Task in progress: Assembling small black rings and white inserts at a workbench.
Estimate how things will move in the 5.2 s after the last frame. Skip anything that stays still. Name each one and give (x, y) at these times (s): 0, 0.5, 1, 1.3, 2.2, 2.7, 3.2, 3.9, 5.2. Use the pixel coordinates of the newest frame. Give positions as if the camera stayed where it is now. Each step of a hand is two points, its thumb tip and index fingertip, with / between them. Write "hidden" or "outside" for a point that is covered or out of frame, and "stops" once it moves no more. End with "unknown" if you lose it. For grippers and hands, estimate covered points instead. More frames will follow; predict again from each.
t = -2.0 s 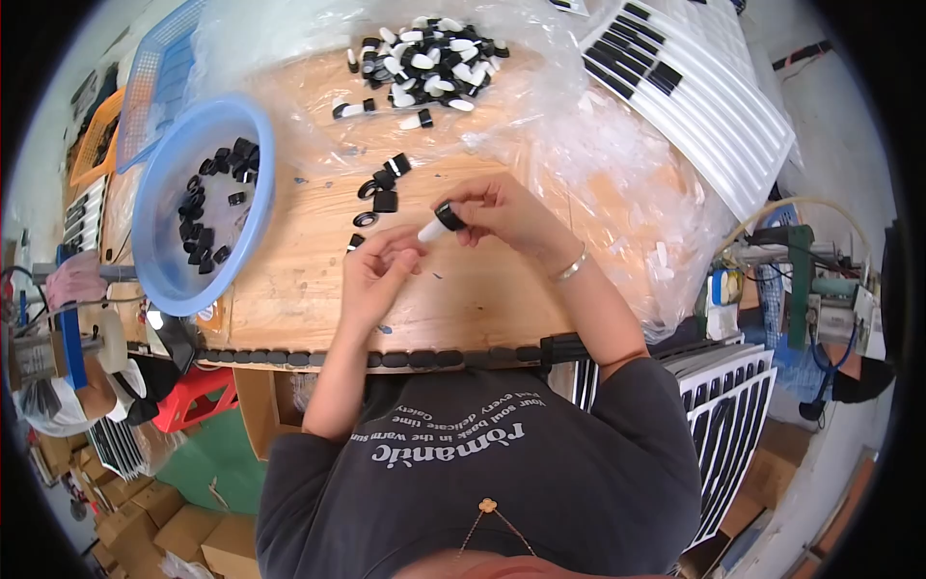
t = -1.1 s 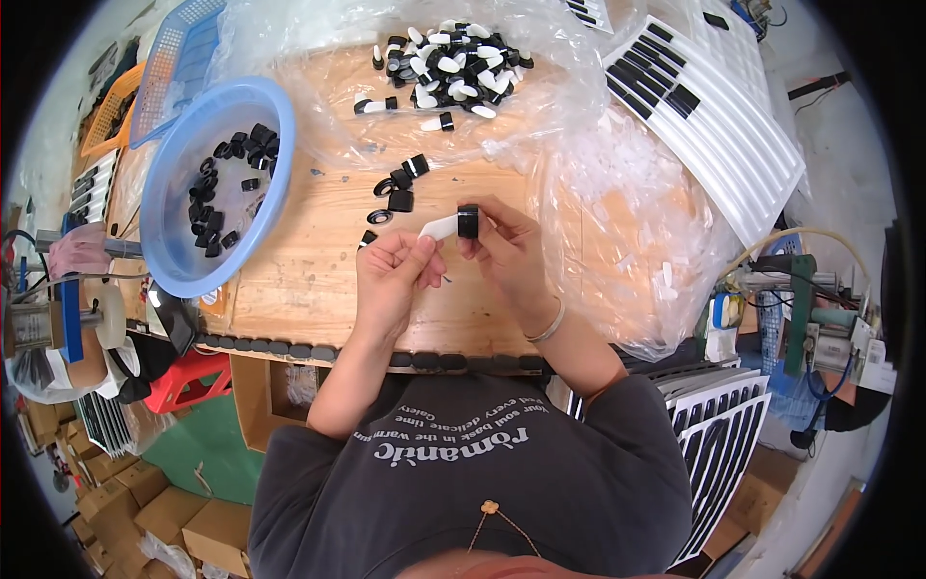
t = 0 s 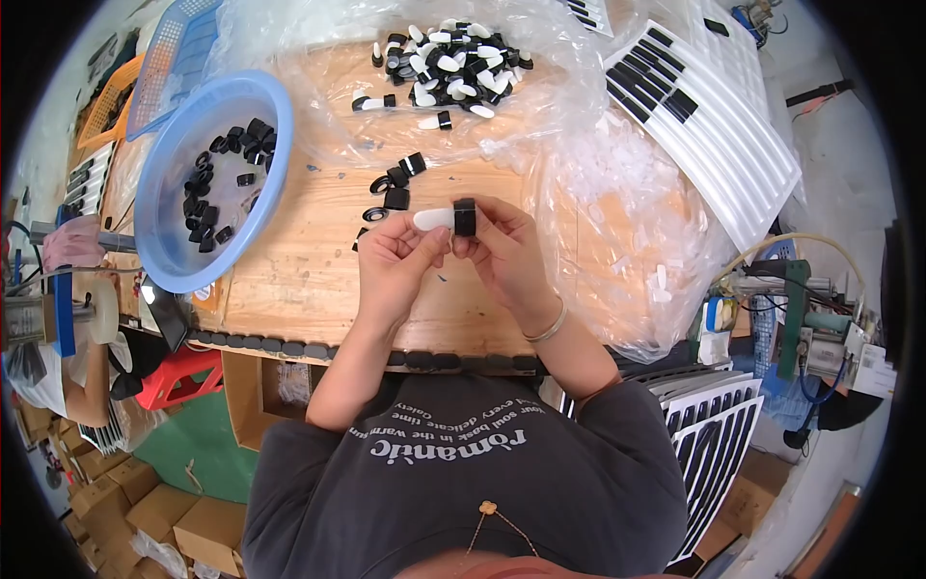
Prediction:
black ring with white insert: (454, 219) (432, 215) hidden hidden hidden hidden hidden hidden hidden
black oval ring: hidden (389, 278) (398, 283) (421, 268) (444, 273) stops
black oval ring: (375, 214) (375, 214) (375, 214) (375, 214) (386, 217) (413, 234) (444, 229) (464, 227) (451, 237)
white oval insert: hidden hidden hidden hidden hidden (593, 119) (498, 203) (487, 231) (451, 239)
left hand: (440, 227)/(442, 222) (390, 225)/(394, 227) (397, 292)/(395, 279) (414, 279)/(416, 272) (379, 228)/(379, 220) (405, 241)/(405, 235) (436, 243)/(423, 205) (449, 244)/(446, 230) (438, 244)/(438, 232)
right hand: (474, 209)/(453, 198) (451, 200)/(436, 196) (634, 125)/(625, 119) (593, 217)/(597, 215) (619, 197)/(621, 198) (600, 123)/(599, 113) (518, 202)/(523, 182) (469, 245)/(467, 229) (460, 254)/(470, 242)

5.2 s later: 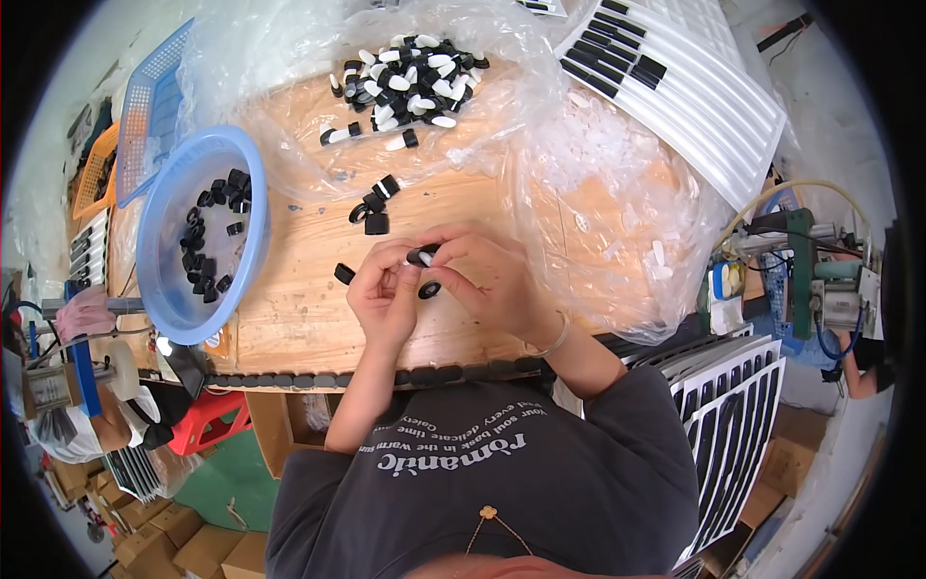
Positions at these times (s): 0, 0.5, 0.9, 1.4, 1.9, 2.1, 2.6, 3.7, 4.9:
left hand: (416, 264)/(413, 253) (412, 262)/(409, 251) (408, 262)/(406, 249) (414, 265)/(402, 235) (423, 275)/(402, 243) (424, 273)/(401, 241) (429, 276)/(410, 247) stops
right hand: (434, 271)/(439, 259) (447, 259)/(452, 251) (442, 262)/(444, 260) (444, 262)/(441, 259) (450, 259)/(453, 251) (440, 271)/(441, 262) (446, 262)/(447, 256) (448, 263)/(450, 257) (453, 272)/(456, 263)

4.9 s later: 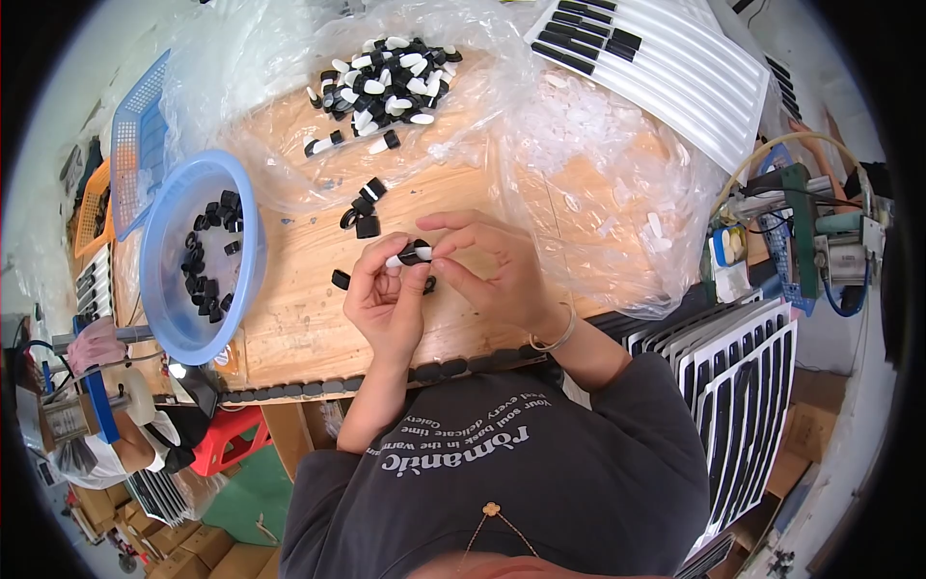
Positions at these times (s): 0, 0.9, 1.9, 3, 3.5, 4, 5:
black oval ring: (414, 252) (416, 254) (431, 254) (433, 258) (440, 267) (440, 254) (444, 257)
white oval insert: (408, 256) (408, 261) (431, 257) (434, 258) hidden hidden (444, 257)
left hand: (424, 268)/(399, 242) (426, 269)/(401, 242) (418, 263)/(415, 253) (443, 262)/(414, 232) (439, 264)/(423, 245) (435, 258)/(430, 236) (449, 270)/(435, 228)
right hand: (440, 265)/(441, 256) (440, 265)/(436, 257) (438, 270)/(441, 257) (448, 266)/(442, 252) (459, 277)/(450, 263) (459, 267)/(457, 249) (599, 230)/(594, 216)

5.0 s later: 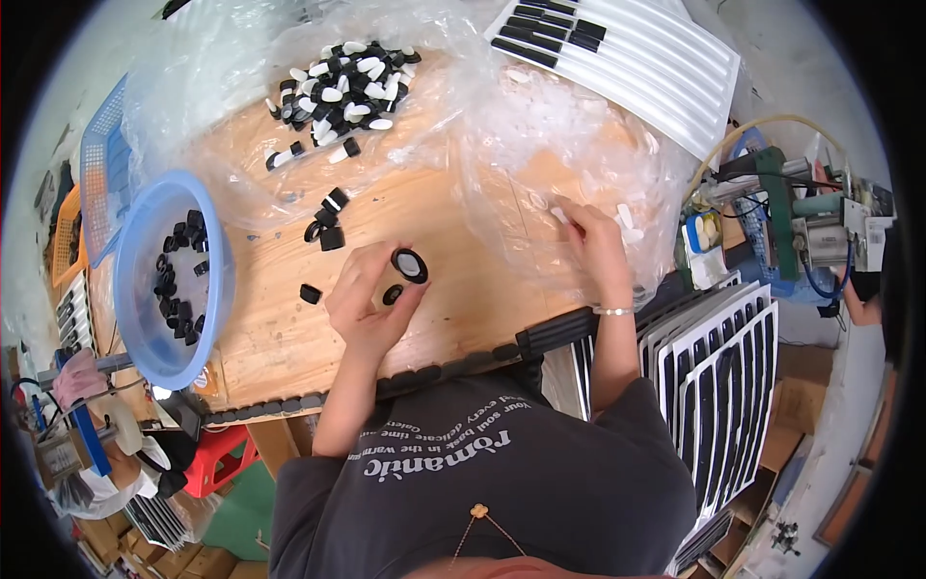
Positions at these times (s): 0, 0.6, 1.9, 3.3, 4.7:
left hand: (416, 278)/(398, 237) (423, 271)/(398, 243) (421, 267)/(393, 244) (423, 264)/(408, 236) (431, 291)/(411, 241)
right hand: (571, 225)/(564, 212) (432, 269)/(436, 260) (433, 274)/(427, 253) (468, 232)/(469, 232) (421, 302)/(412, 238)

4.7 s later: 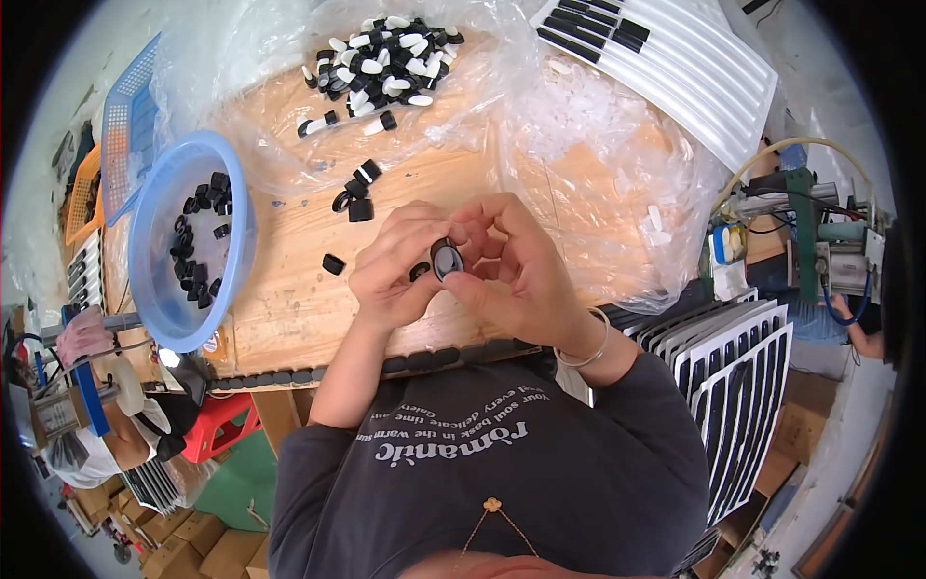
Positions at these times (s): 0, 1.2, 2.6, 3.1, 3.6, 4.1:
black oval ring: (447, 261) (498, 211) hidden (459, 158) (466, 250) (459, 246)
white oval insert: (444, 261) (464, 205) (502, 39) (440, 180) (449, 258) (438, 254)
left hand: (462, 271)/(447, 218) (449, 216)/(450, 192) (419, 233)/(422, 224) (396, 217)/(401, 201) (440, 240)/(444, 245) (440, 242)/(439, 250)
right hand: (453, 281)/(450, 215) (489, 231)/(484, 189) (516, 25)/(525, 8) (467, 161)/(455, 149) (479, 275)/(472, 252) (470, 274)/(469, 246)

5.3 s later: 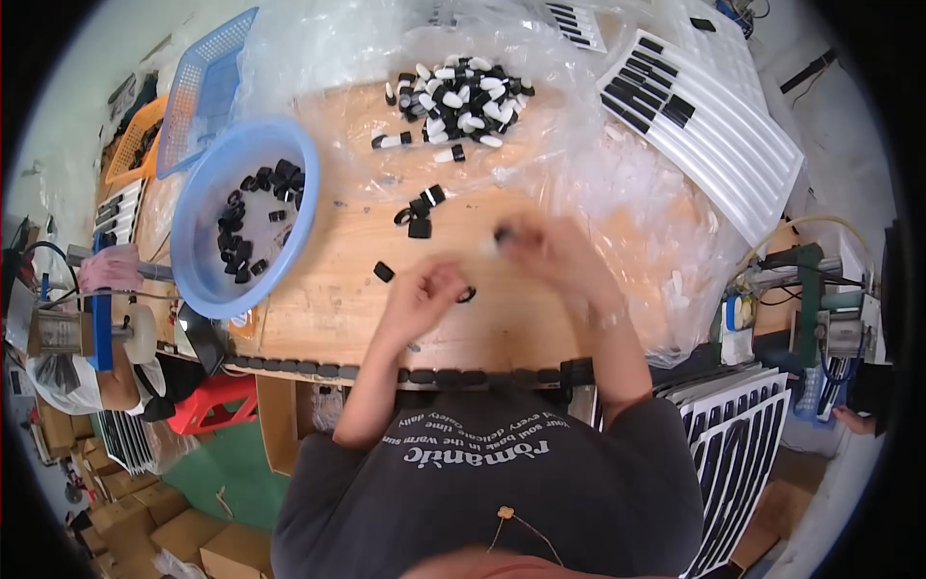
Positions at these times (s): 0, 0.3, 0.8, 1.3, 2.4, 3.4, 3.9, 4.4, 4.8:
black oval ring: (402, 216) (402, 216) (406, 218) (416, 239) (462, 275) (453, 269) (459, 277) (455, 264) (450, 264)
left hand: (453, 284)/(456, 268) (396, 250)/(395, 238) (399, 233)/(398, 228) (414, 246)/(415, 233) (461, 282)/(472, 255) (450, 282)/(456, 257) (454, 285)/(458, 274) (456, 273)/(458, 261) (450, 273)/(453, 258)
right hand: (509, 239)/(507, 218) (550, 193)/(558, 168) (662, 254)/(663, 255) (658, 244)/(660, 246) (464, 178)/(457, 175) (495, 307)/(500, 297) (572, 270)/(573, 254) (624, 195)/(623, 192) (637, 234)/(635, 228)

